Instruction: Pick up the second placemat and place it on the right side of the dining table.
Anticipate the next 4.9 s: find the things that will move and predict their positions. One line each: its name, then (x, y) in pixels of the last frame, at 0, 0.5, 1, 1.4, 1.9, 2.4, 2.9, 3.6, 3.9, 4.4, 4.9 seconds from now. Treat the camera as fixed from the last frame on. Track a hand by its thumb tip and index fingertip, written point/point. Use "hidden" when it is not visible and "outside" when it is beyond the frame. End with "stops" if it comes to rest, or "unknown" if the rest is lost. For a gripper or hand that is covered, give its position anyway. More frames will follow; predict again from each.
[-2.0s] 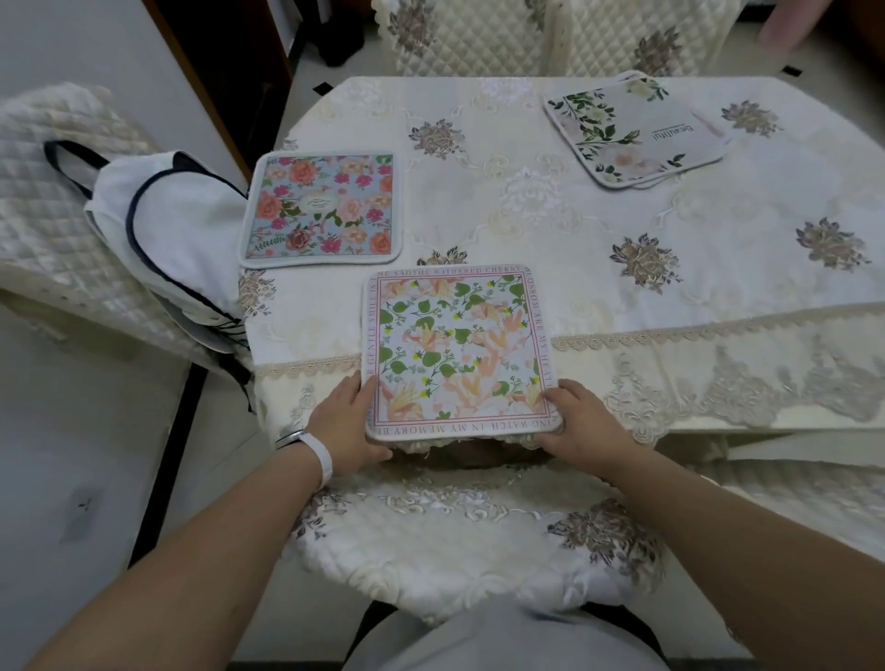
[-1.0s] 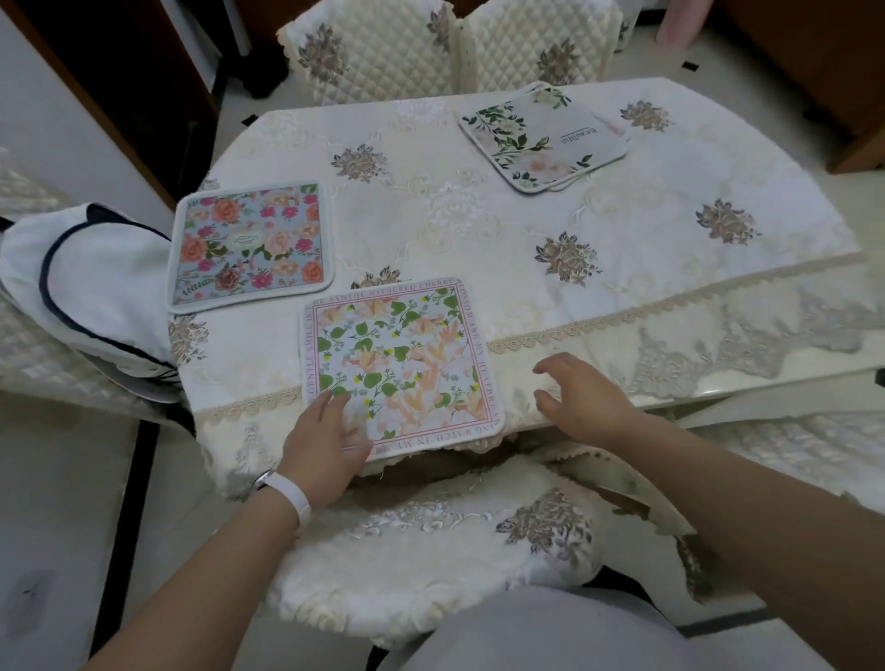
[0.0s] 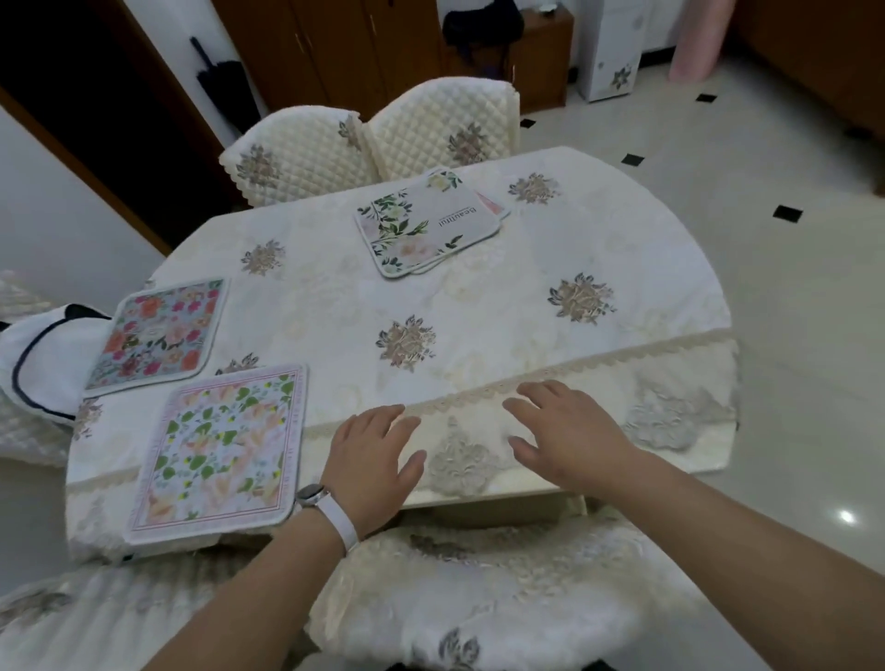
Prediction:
left hand: (418, 455)/(412, 431) (476, 442)/(479, 420) (724, 378)/(698, 356) outside outside (878, 94)/(859, 90) (745, 81)/(719, 87) (634, 94)/(605, 111) (578, 127)/(554, 146) (536, 193)/(519, 205) (499, 210)/(487, 226)
right hand: (514, 438)/(510, 405) (604, 438)/(603, 409) (866, 389)/(840, 370) outside outside outside (797, 48)/(777, 60) (652, 63)/(628, 74) (597, 76)/(577, 83) (538, 121)/(518, 130) (454, 159)/(438, 169)

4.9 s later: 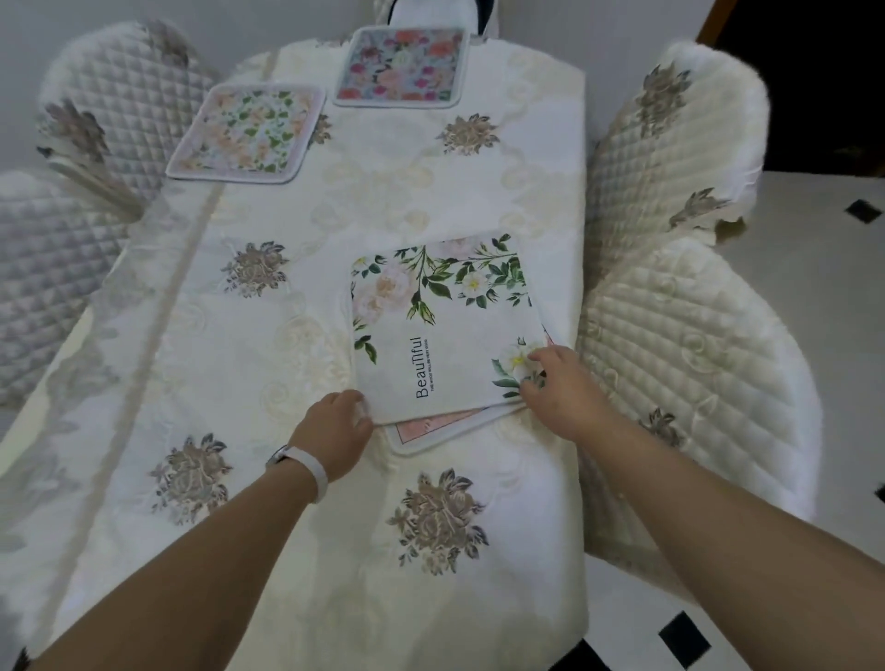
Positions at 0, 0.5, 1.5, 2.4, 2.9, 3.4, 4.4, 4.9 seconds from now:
white "Beautiful" floral placemat: (445, 328) (438, 333) (415, 380) (380, 416) (291, 510) outside outside outside
left hand: (365, 417)/(359, 396) (360, 399)/(340, 382) (362, 467)/(356, 435) (317, 525)/(316, 494) outside/(174, 640) outside outside outside
right hand: (526, 380)/(533, 355) (531, 360)/(538, 343) (490, 411)/(490, 404) (457, 376)/(454, 375) (386, 502)/(384, 506) outside outside outside

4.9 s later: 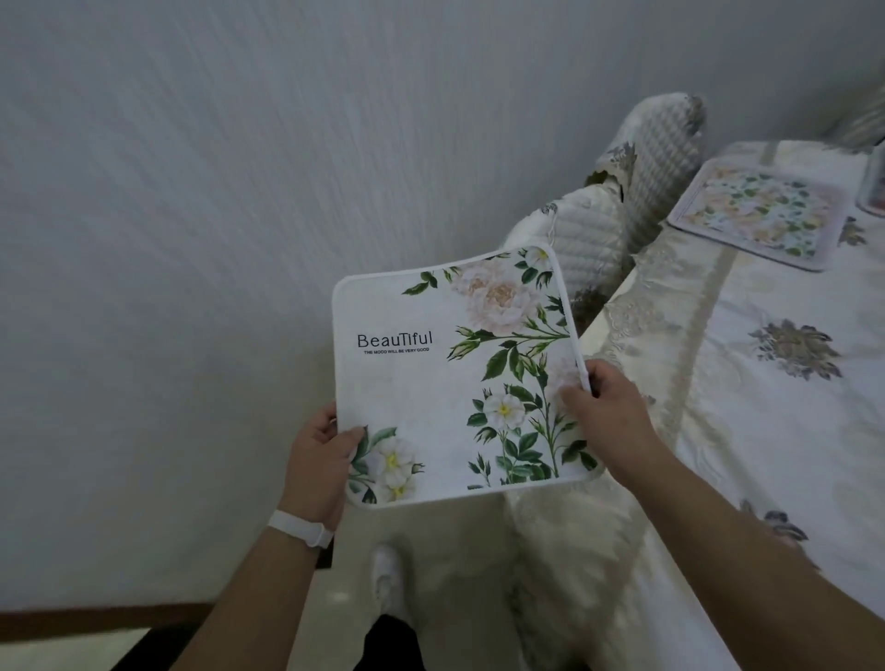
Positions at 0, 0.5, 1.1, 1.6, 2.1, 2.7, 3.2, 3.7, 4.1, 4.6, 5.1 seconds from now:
white "Beautiful" floral placemat: (465, 376) (389, 274) (483, 203) (627, 194) (694, 311) (687, 346) (675, 341) stops
left hand: (359, 431)/(362, 411) (308, 297)/(309, 283) (410, 199)/(416, 184) (555, 152)/(570, 140) (680, 241)/(697, 242) (692, 282)/(709, 290) (681, 280)/(699, 282) (678, 278)/(692, 282) (681, 278)/(692, 284) (626, 273)/(678, 282) (628, 272)/(678, 279)
right hand: (567, 388)/(564, 385) (453, 291)/(453, 294) (534, 230)/(534, 234) (657, 244)/(657, 236) (678, 353)/(681, 348) (650, 371)/(652, 373) (630, 371)/(627, 372) (624, 366)/(626, 368) (622, 369)/(620, 378) (581, 329)/(620, 367) (580, 329)/(620, 366)

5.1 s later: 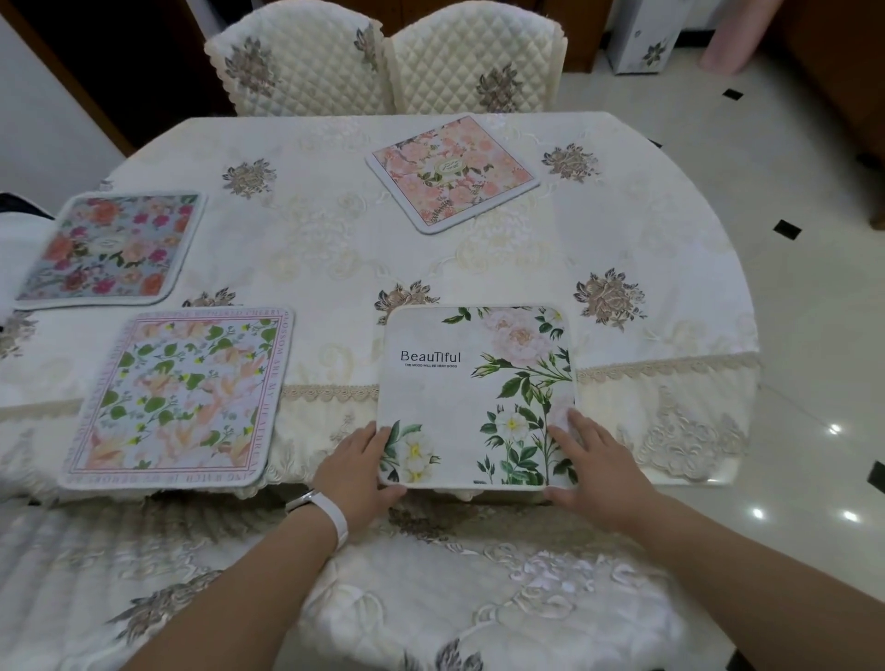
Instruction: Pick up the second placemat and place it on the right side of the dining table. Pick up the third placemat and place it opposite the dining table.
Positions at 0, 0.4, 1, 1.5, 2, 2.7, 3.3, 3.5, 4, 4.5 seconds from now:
left hand: (407, 480)/(387, 419) (406, 477)/(386, 417) (470, 464)/(442, 428) (864, 340)/(831, 310) outside outside/(876, 57) (804, 0)/(775, 3) outside outside outside
right hand: (540, 486)/(551, 420) (538, 483)/(548, 421) (666, 462)/(637, 420) outside outside outside outside outside outside outside

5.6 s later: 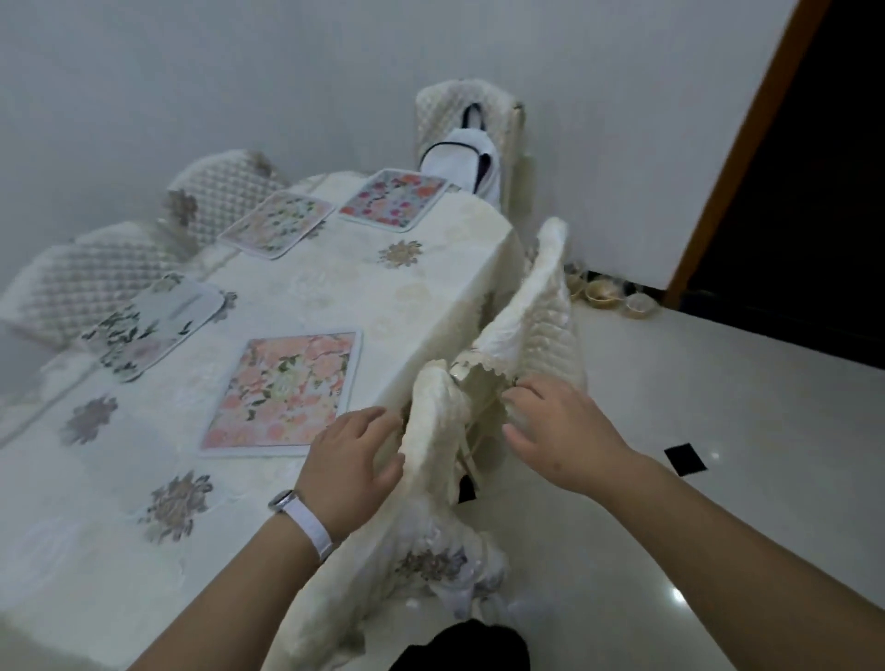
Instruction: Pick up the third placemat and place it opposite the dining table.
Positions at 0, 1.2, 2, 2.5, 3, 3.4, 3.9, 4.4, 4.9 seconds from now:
pink floral placemat: (285, 392) (285, 392) (291, 387) (320, 368) (351, 334) (347, 342) (343, 362) (332, 373) (356, 315)
left hand: (399, 459)/(398, 430) (309, 429)/(301, 430) (323, 427)/(293, 436) (358, 409)/(351, 411) (383, 358)/(395, 360) (384, 361)/(378, 368) (347, 398)/(328, 395) (320, 419)/(285, 415) (338, 352)/(313, 345)
right hand: (504, 420)/(502, 390) (347, 347)/(340, 338) (351, 331)/(350, 335) (385, 335)/(382, 333) (411, 335)/(407, 327) (407, 355)/(403, 348) (386, 307)/(387, 305) (365, 323)/(360, 320) (395, 275)/(389, 271)

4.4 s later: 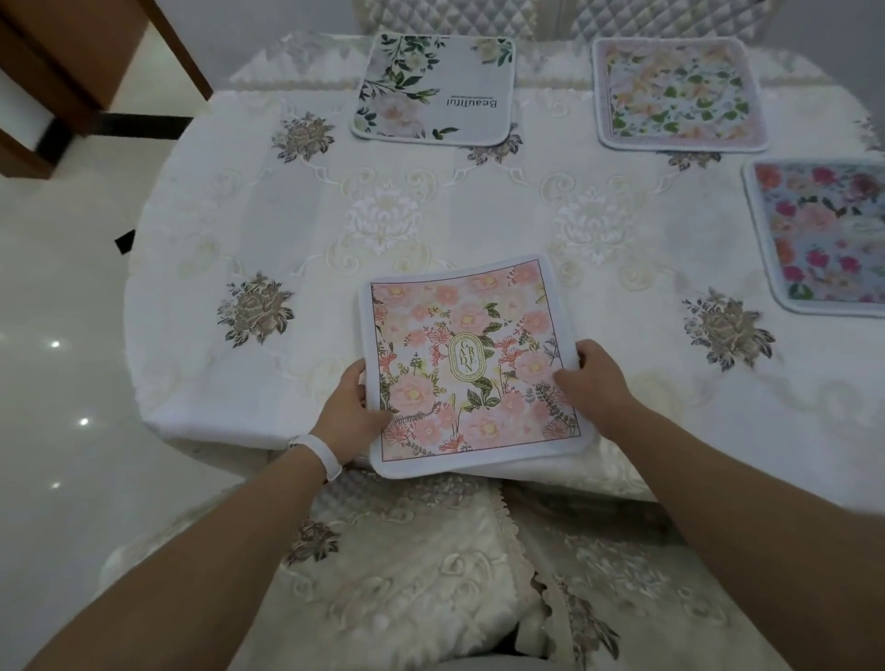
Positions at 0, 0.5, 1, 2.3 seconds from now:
pink floral placemat: (473, 362) (580, 345) (699, 388) (715, 401)
left hand: (392, 414)/(379, 363) (487, 380)/(481, 335) (595, 413)/(586, 370) (615, 494)/(591, 412)
right hand: (561, 375)/(562, 362) (672, 379)/(675, 363) (793, 427)/(798, 409) (772, 519)/(799, 436)

